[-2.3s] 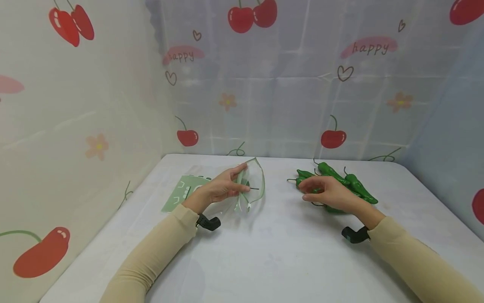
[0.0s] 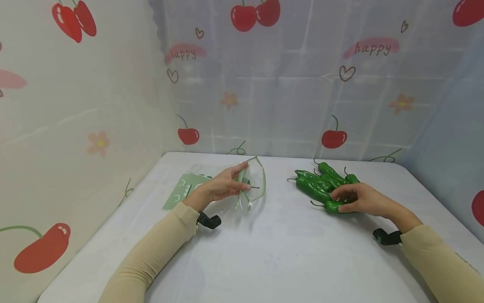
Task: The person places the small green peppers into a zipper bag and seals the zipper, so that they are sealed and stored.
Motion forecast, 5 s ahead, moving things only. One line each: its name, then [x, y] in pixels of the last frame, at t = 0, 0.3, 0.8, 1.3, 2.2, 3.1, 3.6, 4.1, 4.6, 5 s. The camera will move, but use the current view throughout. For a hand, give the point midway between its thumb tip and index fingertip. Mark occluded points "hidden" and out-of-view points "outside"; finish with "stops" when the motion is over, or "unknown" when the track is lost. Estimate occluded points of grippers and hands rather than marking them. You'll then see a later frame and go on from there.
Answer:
small green pepper: [340, 207] [339, 208] [338, 207] [339, 209] [337, 205] [324, 197] [313, 196] [302, 188] [295, 184] [289, 184]
right hand: [336, 205] [336, 206] [335, 208] [336, 211] [335, 208] [325, 199] [316, 197] [306, 189] [298, 185] [293, 184]

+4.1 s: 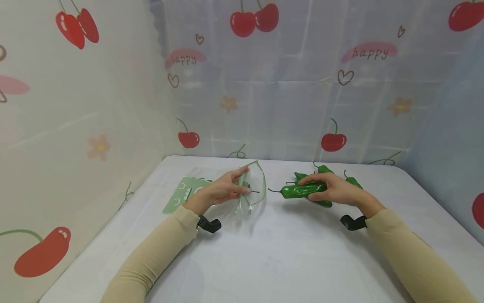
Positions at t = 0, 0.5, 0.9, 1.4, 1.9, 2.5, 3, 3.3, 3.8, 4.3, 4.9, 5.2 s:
small green pepper: [301, 190] [294, 187] [288, 186] [280, 185] [274, 186] [266, 187] [261, 187] [259, 187] [254, 186] [251, 187] [248, 186] [247, 187]
right hand: [305, 192] [298, 188] [293, 187] [284, 186] [278, 188] [271, 187] [268, 185] [270, 184] [269, 185] [266, 186] stops

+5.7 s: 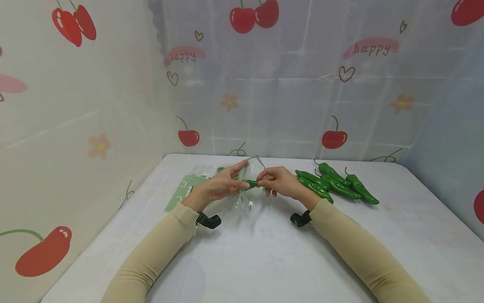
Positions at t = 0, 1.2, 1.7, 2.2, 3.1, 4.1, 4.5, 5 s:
right hand: [260, 183] [262, 184] [273, 184] [286, 184] [307, 184] [306, 192] stops

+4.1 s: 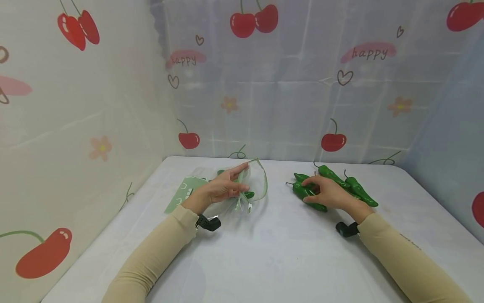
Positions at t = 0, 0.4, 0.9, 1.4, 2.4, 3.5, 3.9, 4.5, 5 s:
small green pepper: [309, 197] [309, 197] [306, 195] [305, 191] [302, 181] [297, 173] [295, 169] [286, 172] [277, 175]
right hand: [305, 194] [305, 195] [305, 194] [305, 191] [306, 183] [306, 173] [305, 169] [294, 172] [286, 174]

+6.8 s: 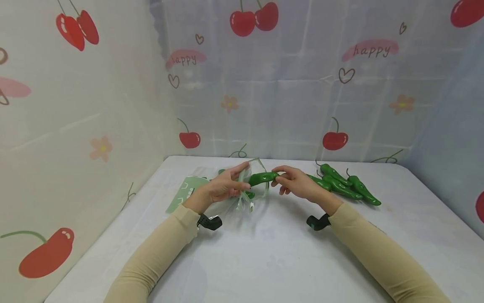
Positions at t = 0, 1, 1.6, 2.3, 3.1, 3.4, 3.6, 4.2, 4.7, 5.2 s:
small green pepper: [265, 178] [254, 181] [250, 181] [246, 181] [244, 186] stops
right hand: [276, 176] [270, 182] [266, 182] [260, 183] [260, 182] [260, 182] [261, 184] [275, 187] [286, 186] [300, 187]

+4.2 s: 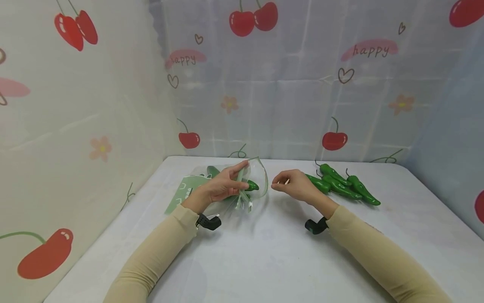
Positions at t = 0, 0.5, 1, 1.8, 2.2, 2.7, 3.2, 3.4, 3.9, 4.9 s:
right hand: [274, 187] [286, 186] [300, 187] [319, 182] [329, 180] [345, 179] [356, 179] [359, 179] [362, 183] [365, 190]

